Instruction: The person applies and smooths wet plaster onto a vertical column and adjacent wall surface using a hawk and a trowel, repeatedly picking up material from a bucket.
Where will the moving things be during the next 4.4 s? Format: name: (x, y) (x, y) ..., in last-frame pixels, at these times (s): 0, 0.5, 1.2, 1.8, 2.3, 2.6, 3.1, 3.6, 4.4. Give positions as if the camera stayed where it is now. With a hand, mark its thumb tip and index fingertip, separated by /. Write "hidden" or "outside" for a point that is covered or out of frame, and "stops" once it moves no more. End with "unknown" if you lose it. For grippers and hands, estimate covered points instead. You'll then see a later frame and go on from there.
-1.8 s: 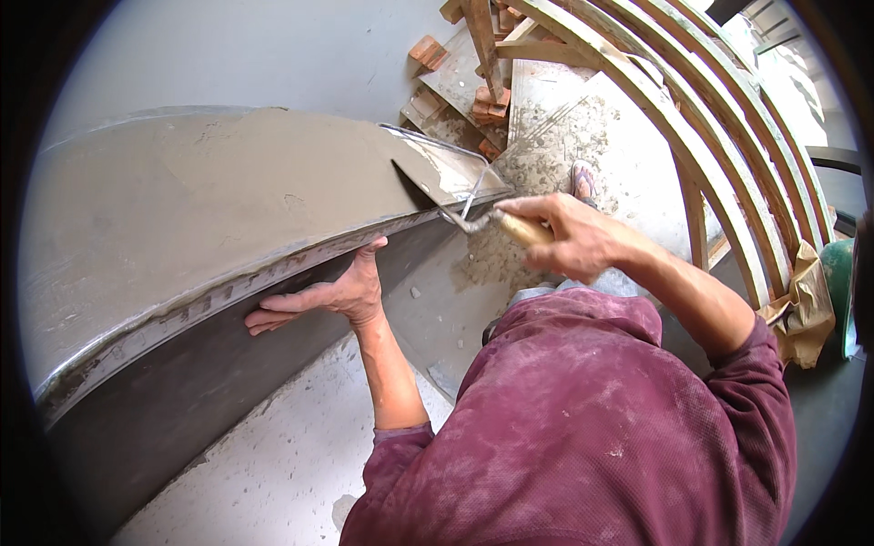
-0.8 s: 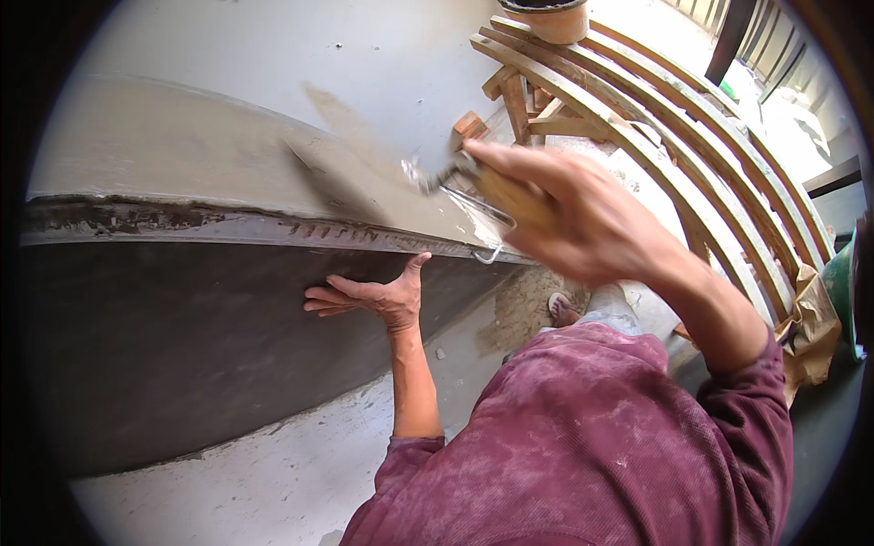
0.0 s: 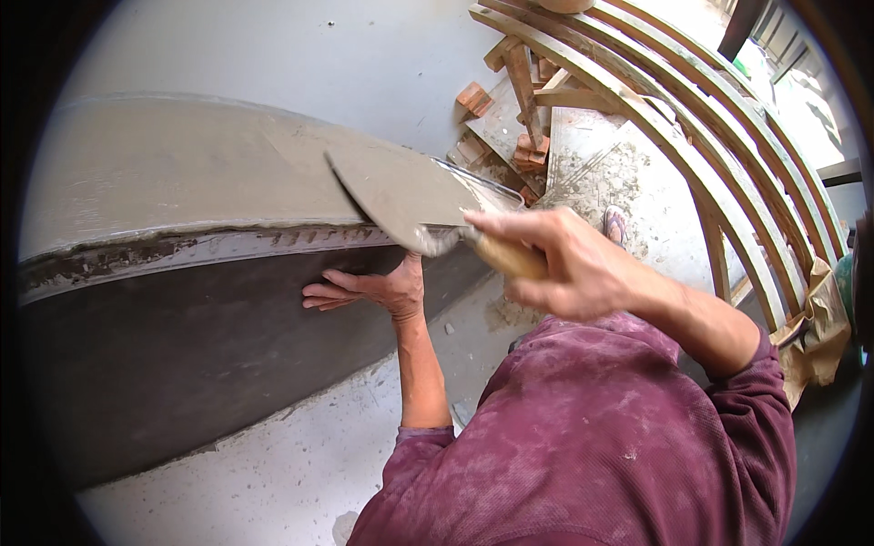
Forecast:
pointed trowel with wooden handle: (430, 239) (481, 193) (403, 254) (352, 189) (539, 222) (509, 197) (498, 108) outside outside
left hand: (430, 240)/(320, 276) (430, 237)/(319, 268) (428, 238)/(324, 272) (431, 240)/(322, 271) (432, 245)/(319, 278) (431, 252)/(319, 278) (406, 308)/(351, 295) (415, 294)/(372, 307) (506, 257)/(504, 259)
right hand: (528, 287)/(480, 219) (520, 209)/(507, 181) (532, 274)/(472, 195) (467, 213)/(407, 156) (579, 256)/(567, 225) (540, 228)/(534, 204) (582, 134)/(558, 98) outside outside

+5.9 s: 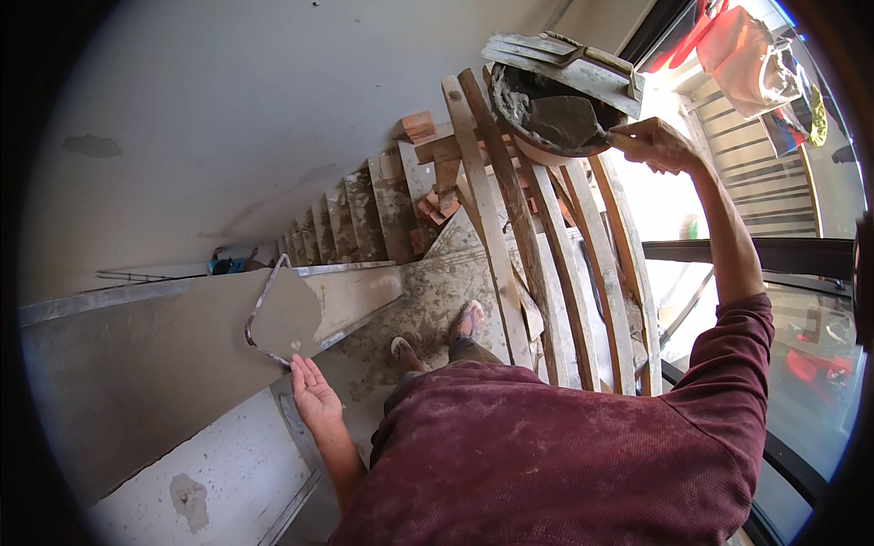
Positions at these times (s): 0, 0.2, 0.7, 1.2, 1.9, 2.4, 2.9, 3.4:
pointed trowel with wooden handle: (576, 126) (579, 124) (602, 120) (445, 310) (354, 374) (338, 344) (346, 356) (361, 369)
bent steel rod clamp: (250, 328) (248, 326) (250, 331) (272, 308) (248, 281) (220, 290) (219, 291) (211, 297)
left hand: (289, 367)/(291, 360) (290, 364)/(288, 366) (295, 363)/(262, 392) (302, 362)/(273, 350) (303, 357)/(266, 345) (308, 366)/(267, 347) stops
right hand: (627, 150)/(611, 134) (627, 157)/(612, 137) (630, 189)/(625, 161) (458, 363)/(464, 329) (400, 416)/(391, 392) (378, 387)/(369, 355) (390, 396)/(382, 369) (405, 397)/(392, 376)

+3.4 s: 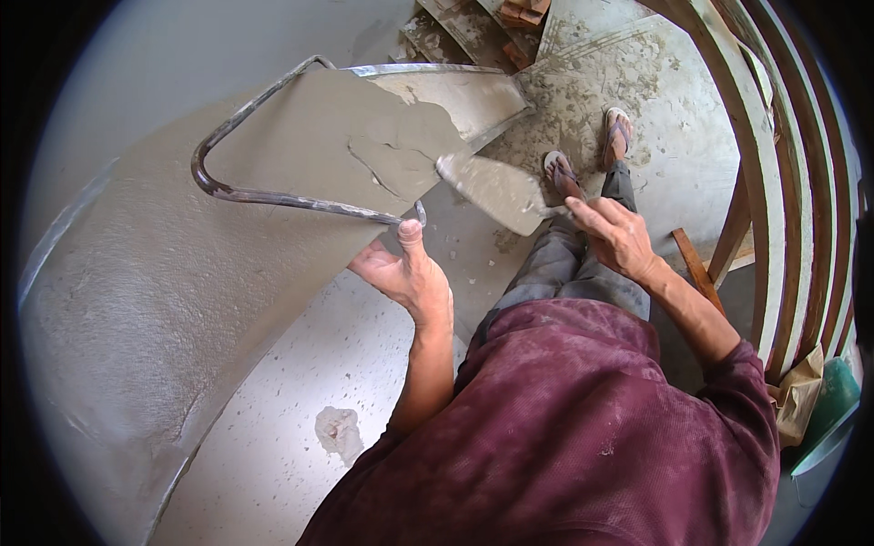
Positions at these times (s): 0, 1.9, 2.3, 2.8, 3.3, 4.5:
pointed trowel with wooden handle: (512, 198) (415, 175) (476, 145) (487, 143) (556, 168) (476, 189)
bent steel rod clamp: (202, 177) (176, 214) (172, 223) (185, 210) (194, 169) (247, 121)
right hand: (589, 228)/(566, 196) (517, 202)/(490, 166) (541, 188)/(525, 153) (543, 196)/(536, 158) (583, 245)/(563, 215) (555, 244)/(543, 212)

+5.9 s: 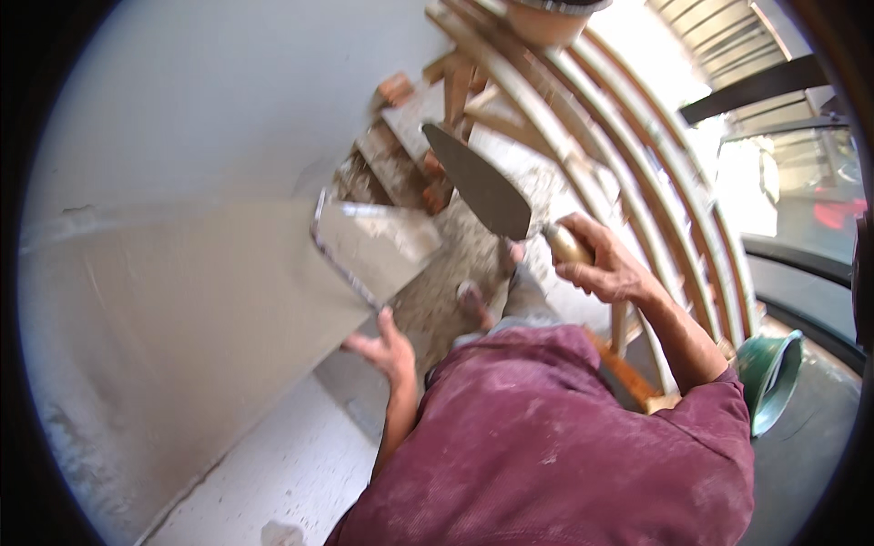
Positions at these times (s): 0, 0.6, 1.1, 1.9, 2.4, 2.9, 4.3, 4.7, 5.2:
pointed trowel with wooden handle: (503, 205) outside (546, 2) (574, 1) (592, 45) (415, 258) (371, 293) (406, 267) (410, 248)
bent steel rod clamp: (317, 240) (321, 298) (310, 316) (305, 315) (308, 307) (289, 255) (267, 256) (255, 262) (238, 271)
left hand: (385, 308)/(335, 318) (380, 322)/(350, 336) (377, 326)/(352, 345) (375, 325)/(348, 340) (378, 326)/(352, 343) (383, 311)/(338, 319) (381, 312)/(330, 320) stops
right hand: (564, 267)/(555, 228) outside outside (620, 9)/(638, 26) (631, 82)/(622, 88) (464, 285)/(465, 268) (442, 324)/(422, 285) (458, 306)/(448, 269) (442, 279)/(437, 262)

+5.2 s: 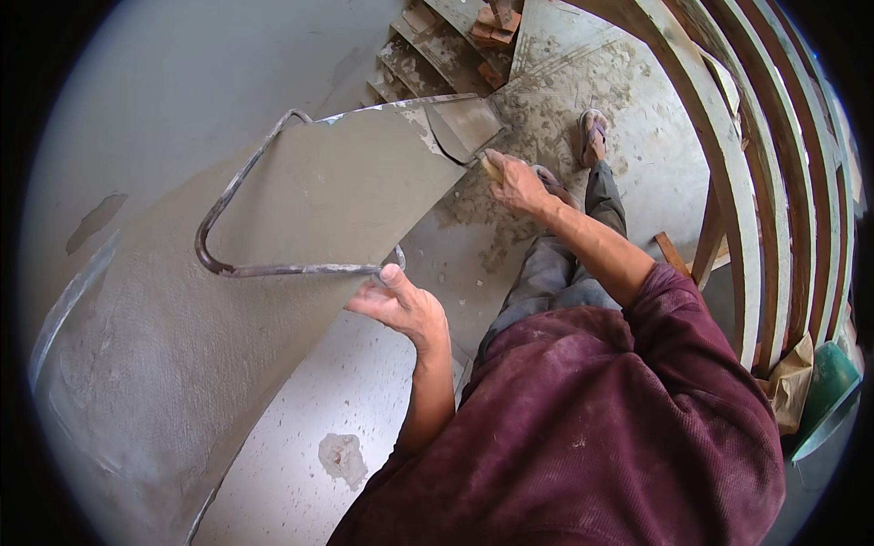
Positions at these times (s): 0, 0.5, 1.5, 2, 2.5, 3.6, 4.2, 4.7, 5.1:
pointed trowel with wooden handle: (453, 143) (519, 198) hidden hidden hidden hidden hidden hidden hidden
bent steel rod clamp: (205, 257) (260, 212) (327, 243) (316, 269) (313, 269) (329, 282) (332, 304) (323, 308) (324, 312)
left hand: (389, 265)/(334, 270) (393, 259)/(353, 266) (401, 265)/(379, 278) (397, 276)/(378, 290) (394, 274)/(377, 286) (401, 277)/(399, 296) (402, 288)/(396, 299) (397, 288)/(387, 298) (396, 288)/(396, 299)
right hand: (494, 184)/(486, 162) (575, 255)/(566, 192) unknown

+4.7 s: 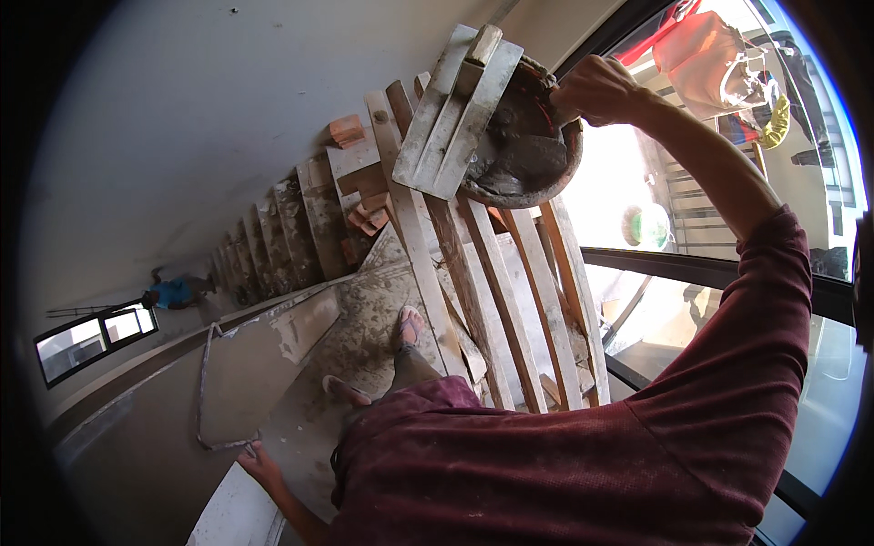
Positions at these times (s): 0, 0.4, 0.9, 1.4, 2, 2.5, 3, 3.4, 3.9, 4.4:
pointed trowel with wooden handle: (539, 147) (553, 140) (557, 146) (558, 164) (452, 288) (350, 354) (311, 357) (314, 394) (296, 353) (322, 355)
bent steel rod clamp: (199, 437) (201, 440) (200, 442) (195, 444) (211, 429) (163, 427) (141, 423) (146, 423) (143, 449) (136, 458)
left hand: (252, 440)/(240, 441) (252, 440)/(247, 443) (251, 442)/(240, 443) (249, 442)/(233, 441) (260, 436)/(248, 439) (259, 439)/(218, 429) (257, 439)/(205, 431) (255, 438)/(212, 430) (260, 442)/(219, 429) (256, 445)/(206, 440)
right hand: (587, 100)/(580, 102) (600, 105)/(593, 108) (606, 120)/(591, 126) (610, 162)/(604, 157) (478, 335)/(469, 318) (371, 380)/(377, 374) (339, 395)/(340, 388) (352, 432)/(350, 419) (320, 404)/(319, 386) (342, 397)/(341, 380)

